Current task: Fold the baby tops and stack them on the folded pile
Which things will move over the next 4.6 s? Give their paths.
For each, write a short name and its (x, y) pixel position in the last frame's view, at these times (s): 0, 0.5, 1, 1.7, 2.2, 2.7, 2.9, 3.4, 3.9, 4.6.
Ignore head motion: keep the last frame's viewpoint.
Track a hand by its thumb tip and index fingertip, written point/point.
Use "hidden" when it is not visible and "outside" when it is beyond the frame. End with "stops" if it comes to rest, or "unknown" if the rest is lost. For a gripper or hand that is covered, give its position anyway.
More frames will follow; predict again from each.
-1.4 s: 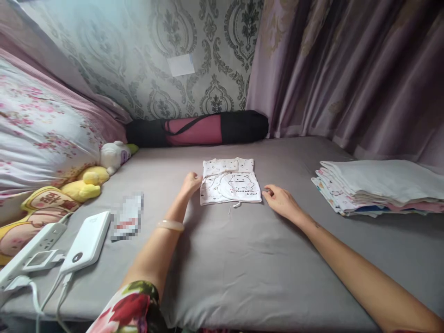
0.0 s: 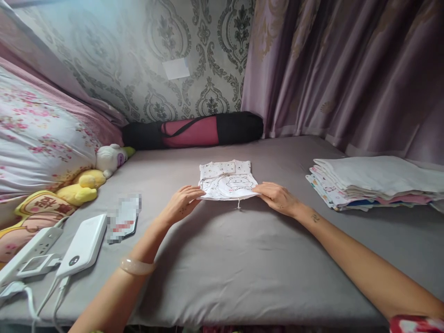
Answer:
white patterned baby top: (228, 182) (228, 196) (228, 186) stops
left hand: (201, 199)/(207, 196) (199, 217)/(205, 215) (202, 182)/(205, 186) (203, 177)/(203, 180) (201, 176)/(200, 180) (224, 180)/(222, 172) (224, 183)/(222, 176) (223, 182)/(222, 175) (224, 184)/(221, 176) (219, 182)/(212, 175)
right hand: (259, 195)/(251, 194) (266, 210)/(256, 210) (252, 178)/(248, 175) (250, 173)/(250, 173) (254, 171)/(253, 174) (227, 184)/(224, 171) (227, 187)/(224, 176) (228, 186)/(225, 175) (227, 185)/(226, 176) (232, 182)/(235, 173)

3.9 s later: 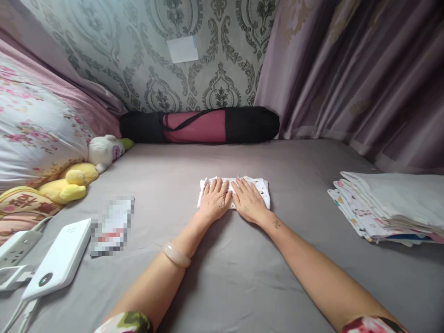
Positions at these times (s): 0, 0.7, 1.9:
left hand: (230, 193)/(227, 181) (224, 190)/(216, 180) (210, 187)/(211, 181)
right hand: (233, 194)/(232, 183) (239, 192)/(243, 180) (247, 190)/(250, 179)

